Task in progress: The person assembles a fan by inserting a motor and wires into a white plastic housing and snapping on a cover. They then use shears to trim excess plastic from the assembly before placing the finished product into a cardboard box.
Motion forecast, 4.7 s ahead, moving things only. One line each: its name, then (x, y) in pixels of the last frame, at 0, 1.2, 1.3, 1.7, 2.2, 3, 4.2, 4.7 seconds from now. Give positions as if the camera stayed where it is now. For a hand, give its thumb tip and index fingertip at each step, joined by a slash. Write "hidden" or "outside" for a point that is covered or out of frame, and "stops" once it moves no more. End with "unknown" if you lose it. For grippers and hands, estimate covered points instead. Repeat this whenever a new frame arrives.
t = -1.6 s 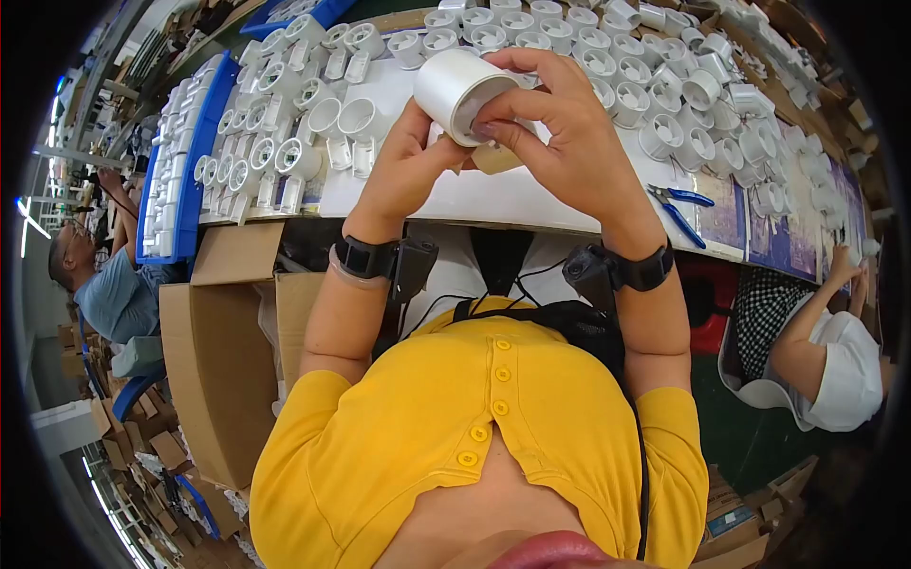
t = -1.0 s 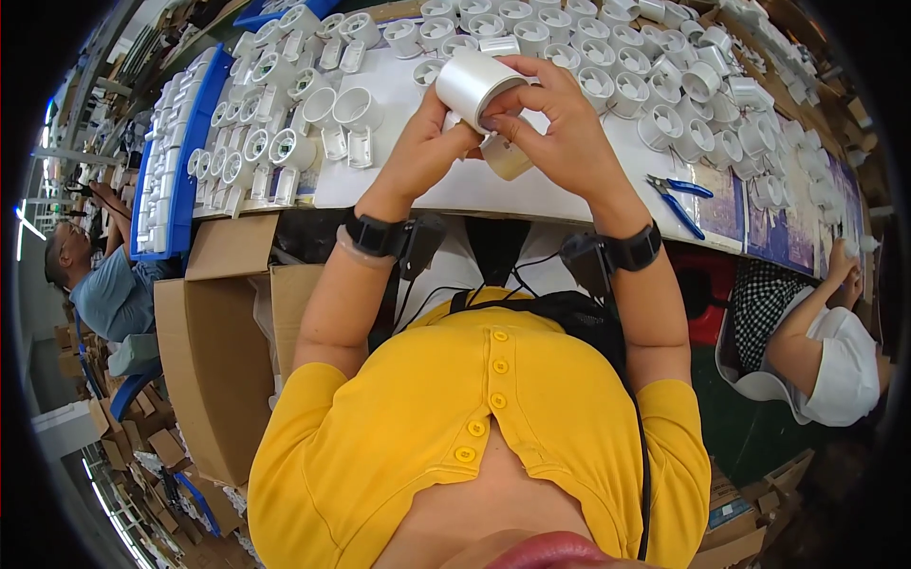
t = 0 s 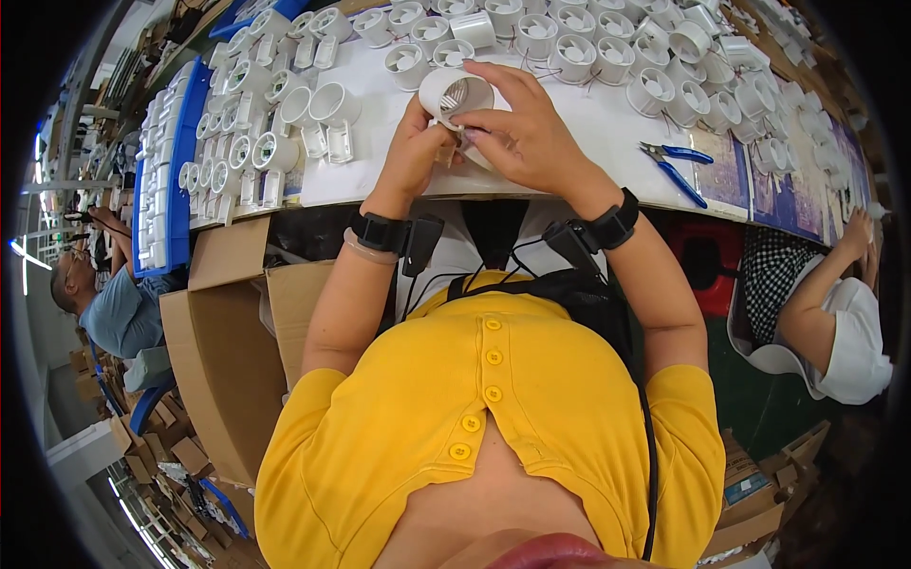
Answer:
white fan housing with handle: (454, 97) (460, 92) (459, 90) (455, 87) (452, 94) (457, 94) (401, 110) (403, 180)
white fan motor with wires: (481, 152) (489, 141) (490, 138) (486, 133) (485, 145) (493, 144) (452, 114) (421, 166)
left hand: (450, 130)/(451, 92) (455, 122)/(450, 95) (454, 122)/(447, 94) (454, 119)/(441, 87) (451, 124)/(448, 95) (450, 122)/(450, 99) (407, 134)/(407, 112) (396, 184)/(418, 178)
right hand: (479, 132)/(467, 120) (479, 123)/(468, 114) (478, 123)/(471, 113) (481, 114)/(479, 105) (481, 113)/(471, 111) (482, 118)/(467, 110) (467, 135)/(417, 85) (438, 189)/(384, 156)

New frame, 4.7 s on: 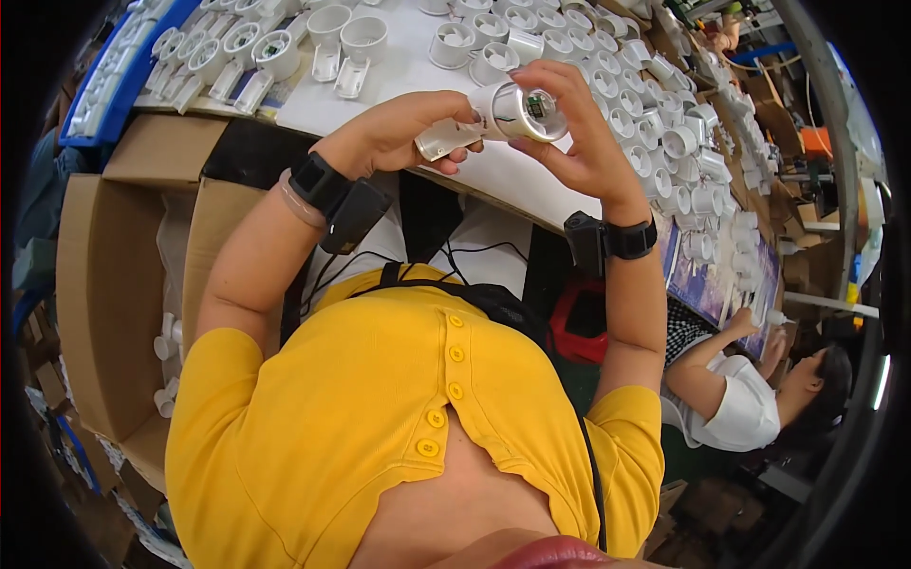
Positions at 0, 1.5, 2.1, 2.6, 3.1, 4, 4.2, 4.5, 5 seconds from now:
white fan housing with handle: (487, 114) (471, 87) (475, 88) (483, 84) (521, 85) (544, 103) (543, 102) (528, 89) (521, 52)
white fan motor with wires: (531, 111) (501, 82) (509, 82) (512, 82) (561, 75) (553, 67) (551, 66) (549, 64) (534, 37)
left hand: (472, 114)/(483, 122) (448, 99)/(446, 83) (449, 97)/(448, 84) (445, 86)/(444, 73) (496, 44)/(510, 47) (542, 55)/(563, 79) (554, 55)/(574, 78) (524, 41)/(537, 45) (541, 49)/(524, 19)
right hand: (520, 139)/(515, 81) (485, 116)/(487, 52) (504, 110)/(497, 49) (501, 123)/(502, 50) (544, 118)/(534, 41) (588, 77)/(552, 49) (582, 74)/(537, 49) (619, 67)/(606, 37) (560, 90)/(569, 75)

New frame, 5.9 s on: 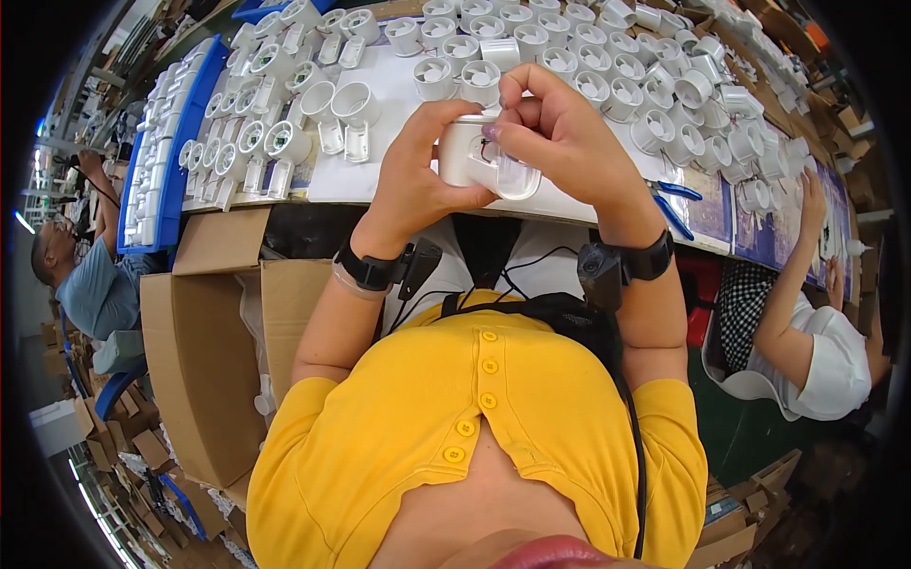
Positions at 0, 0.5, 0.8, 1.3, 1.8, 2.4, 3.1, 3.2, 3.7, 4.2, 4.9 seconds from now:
white fan housing with handle: (473, 154) (475, 155) (477, 166) (466, 166) (457, 175) (450, 172) (455, 175) (453, 171) (468, 165) (467, 182) (464, 174)
left hand: (495, 193)/(478, 113) (504, 191)/(483, 116) (503, 194)/(487, 120) (493, 199)/(484, 136) (485, 203)/(471, 134) (480, 196)/(441, 124) (492, 205)/(450, 127) (494, 203)/(447, 121) (502, 207)/(471, 125) (497, 211)/(470, 134) (488, 202)/(463, 130)
right hand: (495, 130)/(506, 111) (496, 108)/(505, 86) (490, 107)/(505, 85) (502, 121)/(507, 100) (473, 155)/(460, 143) (476, 135)/(465, 119) (464, 126)/(454, 131) (458, 125)/(448, 131) (477, 121)/(478, 121) (477, 124)/(475, 127) (469, 129)/(475, 123)

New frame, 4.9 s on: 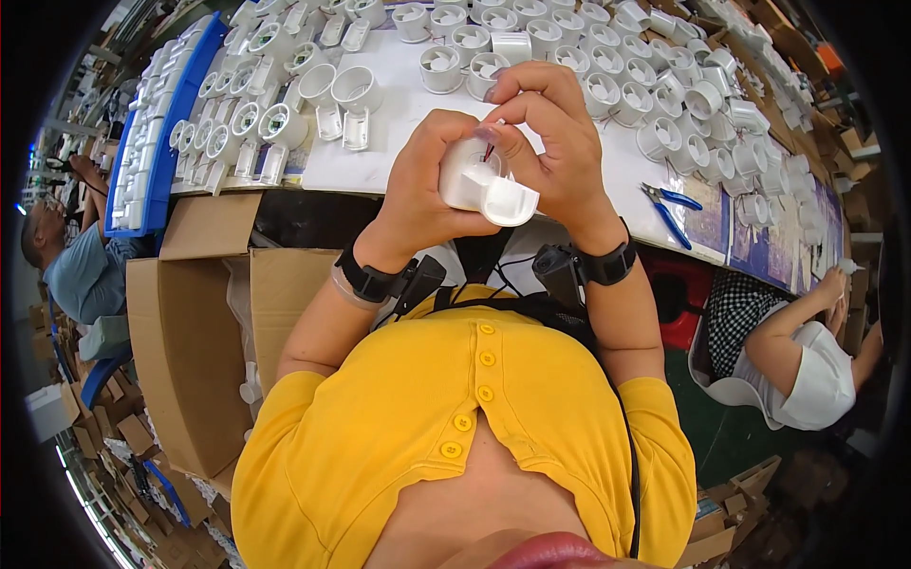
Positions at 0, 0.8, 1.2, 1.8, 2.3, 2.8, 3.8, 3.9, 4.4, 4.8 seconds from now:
white fan housing with handle: (478, 178) (479, 166) (460, 169) (443, 124) (465, 102) (504, 100) (460, 101) (453, 102) (440, 143) (512, 99)
white fan motor with wires: hidden (484, 150) (462, 155) hidden hidden hidden hidden hidden hidden hidden
left hand: (498, 206)/(480, 130) (506, 164)/(449, 74) (495, 152)/(426, 84) (488, 152)/(436, 78) (503, 124)/(459, 60) (509, 124)/(484, 58) (480, 146)/(432, 67) (472, 146)/(423, 67) (456, 172)/(410, 83) (508, 102)/(489, 55)
right hand: (489, 130)/(496, 124) (505, 189)/(473, 84) (478, 198)/(435, 107) (484, 95)/(464, 71) (518, 68)/(487, 67) (549, 61)/(507, 58) (549, 74)/(510, 34) (557, 65)/(526, 32) (515, 98)/(454, 81) (561, 74)/(515, 60)

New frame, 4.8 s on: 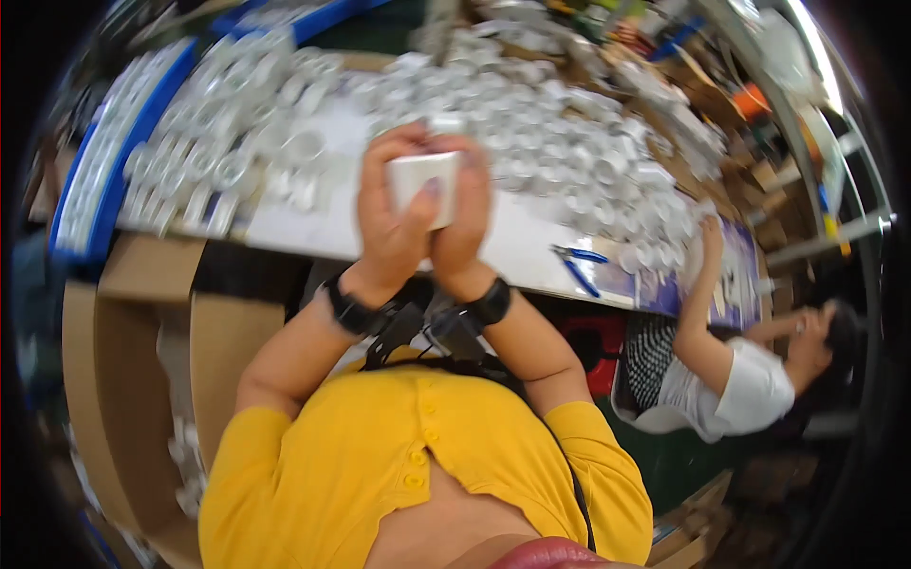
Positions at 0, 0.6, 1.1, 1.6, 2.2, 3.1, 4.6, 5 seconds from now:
white fan housing with handle: (424, 188) (488, 140) (361, 196) (322, 209) (315, 238) (265, 241) (131, 142) hidden
white fan housing with handle: (306, 155) (306, 155) (306, 155) (306, 155) (306, 155) (306, 155) (306, 155) (323, 192)
left hand: (421, 190)/(409, 154) (416, 160)/(384, 120) (358, 194)/(348, 156) (300, 211)/(304, 166) (350, 246)/(314, 198) (233, 338)/(212, 246) (131, 150)/(126, 149) (232, 188)/(238, 154)
right hand: (459, 166)/(426, 157) (500, 139)/(485, 108) (373, 188)/(372, 159) (368, 172)/(332, 160) (341, 207)/(320, 185) (265, 242)/(263, 181) (249, 180)/(256, 134) (330, 223)/(337, 168)

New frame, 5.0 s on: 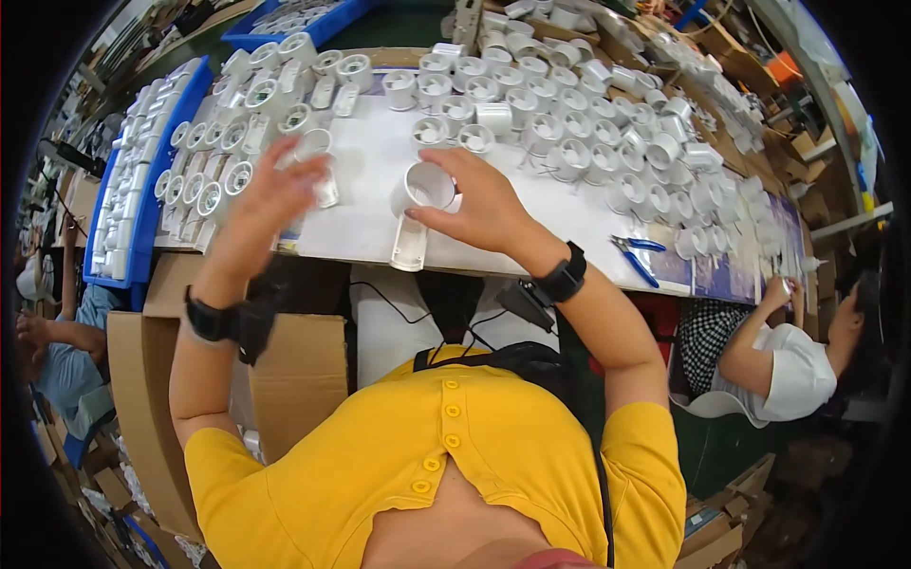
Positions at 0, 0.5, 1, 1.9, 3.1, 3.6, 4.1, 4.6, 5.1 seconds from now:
white fan housing with handle: (424, 195) (424, 202) (422, 190) (432, 147) (433, 171) (444, 175) (443, 174) (439, 172) (458, 178)
white fan motor with wires: (662, 151) (662, 151) (678, 125) (531, 150) (514, 219) (509, 228) (504, 230) (499, 230) (489, 230)
left hand: (302, 182)/(303, 141) (453, 244)/(462, 208) (477, 244)/(484, 212) (483, 196)/(472, 153) (471, 211)/(465, 183) (477, 210)/(468, 183) (456, 210)/(442, 173) (437, 214)/(415, 171) (459, 214)/(458, 186)
right hand: (415, 215)/(419, 155) (613, 169)/(626, 131) (675, 146)/(690, 117) (558, 189)/(514, 143) (507, 221)/(488, 205) (493, 224)/(487, 210) (515, 219)/(512, 210) (508, 212)/(504, 204) (491, 209)/(491, 201)

